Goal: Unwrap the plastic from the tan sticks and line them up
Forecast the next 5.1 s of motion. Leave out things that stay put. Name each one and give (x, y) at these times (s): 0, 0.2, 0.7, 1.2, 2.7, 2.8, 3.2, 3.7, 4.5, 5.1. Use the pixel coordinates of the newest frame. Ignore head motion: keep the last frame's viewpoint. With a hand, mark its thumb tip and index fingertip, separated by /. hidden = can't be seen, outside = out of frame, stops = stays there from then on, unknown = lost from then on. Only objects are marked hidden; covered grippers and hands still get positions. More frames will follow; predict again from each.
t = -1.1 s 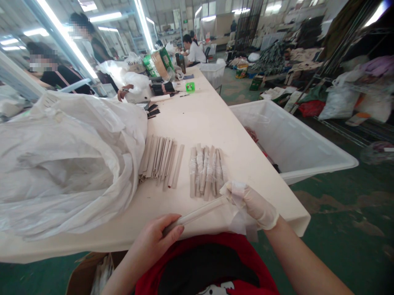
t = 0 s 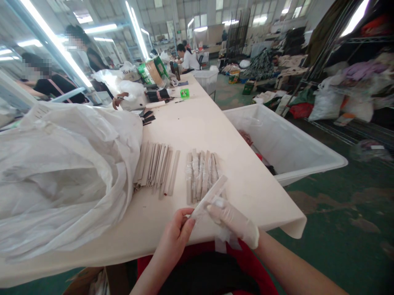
tan stick: (206, 201) (212, 193) (213, 182) hidden hidden hidden hidden hidden hidden hidden
bunch of clear plastic wrappers: (225, 229) (217, 221) (228, 213) (227, 201) (221, 224) (225, 220) (240, 225) (250, 214) (240, 233) outside
left hand: (192, 219)/(194, 214) (198, 214)/(197, 209) (208, 195)/(208, 192) (217, 202)/(216, 207) (226, 215)/(224, 217) (226, 223)/(224, 227) (205, 227)/(219, 228) (175, 229)/(181, 221) (166, 217)/(172, 213) (177, 176)/(174, 172)
right hand: (207, 201)/(200, 201) (213, 191)/(206, 195) (226, 182)/(221, 186) (226, 179)/(218, 174) (224, 193)/(209, 193) (229, 191)/(220, 188) (243, 193)/(242, 184) (244, 188)/(241, 174) (256, 197)/(252, 188) outside

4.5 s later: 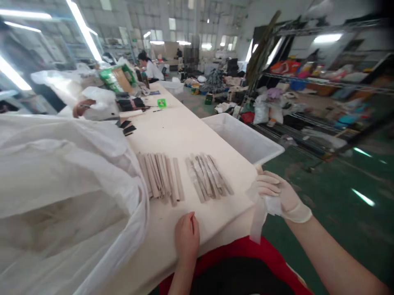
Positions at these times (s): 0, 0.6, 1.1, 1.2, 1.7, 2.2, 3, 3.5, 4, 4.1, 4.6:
tan stick: (179, 179) (179, 179) (205, 180) (211, 181) (245, 183) (240, 199) (240, 206) (238, 202) (242, 198) (245, 196) (237, 186)
bunch of clear plastic wrappers: (265, 203) (351, 214) (389, 229) (384, 226) (308, 192) (269, 206) (265, 205) (262, 204) (266, 215) (259, 207) (260, 208)
left hand: (193, 219)/(196, 215) (189, 180)/(184, 177) unknown
right hand: (266, 176)/(265, 170) (353, 188)/(350, 182) outside/(391, 205) (389, 212)/(384, 204) (297, 182)/(296, 182) (267, 184)/(262, 184) unknown

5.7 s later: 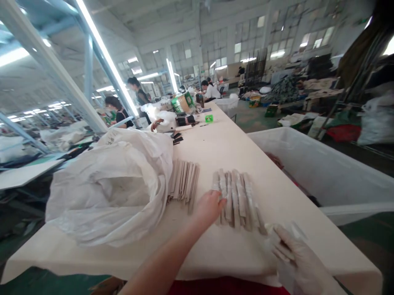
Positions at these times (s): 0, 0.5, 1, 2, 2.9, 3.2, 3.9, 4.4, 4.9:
bunch of tan sticks: hidden hidden (196, 194) (224, 240) (224, 225) (230, 227) (231, 203) (253, 232) (239, 245)
bunch of clear plastic wrappers: (281, 258) (283, 255) (285, 253) (299, 249) (291, 251) (282, 254) (302, 261) (271, 263) (279, 257)
left hand: (224, 201)/(221, 198) (197, 188)/(192, 185) (202, 190)/(202, 194) (229, 256)/(230, 251) (237, 240)/(231, 243) (245, 242)/(238, 244) (252, 216)/(247, 213) (266, 246)/(258, 243) (250, 258)/(248, 259)

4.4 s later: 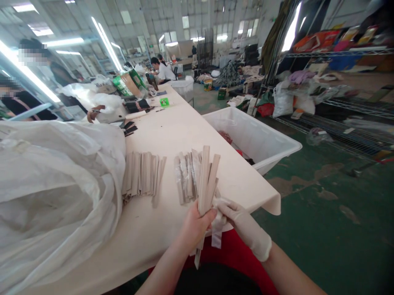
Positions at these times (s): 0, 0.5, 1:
bunch of tan sticks: (204, 203) (194, 219) (196, 211)
bunch of clear plastic wrappers: (219, 221) (224, 214) (220, 211)
left hand: (214, 210)/(209, 210) (203, 225)/(203, 226) (202, 223)/(202, 222)
right hand: (220, 203)/(216, 207) (226, 189)/(227, 200) (216, 201)/(218, 206)

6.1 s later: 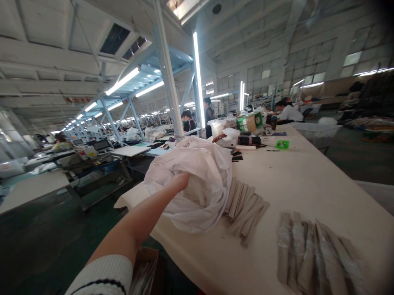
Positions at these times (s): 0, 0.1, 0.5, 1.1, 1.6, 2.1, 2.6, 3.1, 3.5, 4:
bunch of clear plastic wrappers: hidden hidden hidden hidden hidden hidden (194, 206) (193, 217) (198, 217) (204, 227)
left hand: (190, 184)/(189, 179) (191, 183)/(189, 179) (193, 183)/(193, 180) (187, 196)/(186, 192) (188, 195)/(187, 191) (186, 197)/(186, 194) (192, 216)/(195, 209) (169, 179)/(175, 182) (191, 200)/(193, 202) (198, 192)/(196, 190)

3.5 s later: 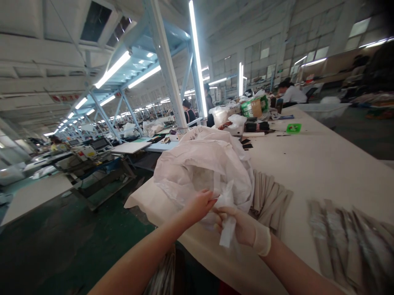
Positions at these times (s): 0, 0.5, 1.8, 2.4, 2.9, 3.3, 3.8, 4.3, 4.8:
bunch of clear plastic wrappers: (227, 217) (239, 229) (238, 218) (233, 216) (230, 219) (231, 224) (232, 219) (237, 224) (234, 219)
left hand: (216, 198)/(216, 199) (217, 187)/(213, 184) (229, 192)/(226, 192) (213, 172)/(213, 178) (219, 165)/(223, 171) (214, 157)/(220, 161) (200, 163)/(205, 166) (226, 179)/(229, 185) (209, 208)/(207, 200)
right hand: (217, 209)/(215, 210) (219, 223)/(226, 225) (220, 202)/(221, 206) (225, 203)/(226, 205) (219, 200)/(218, 202) (217, 207)/(213, 208) (225, 204)/(223, 202) (222, 205)/(228, 209) (231, 210)/(224, 199)

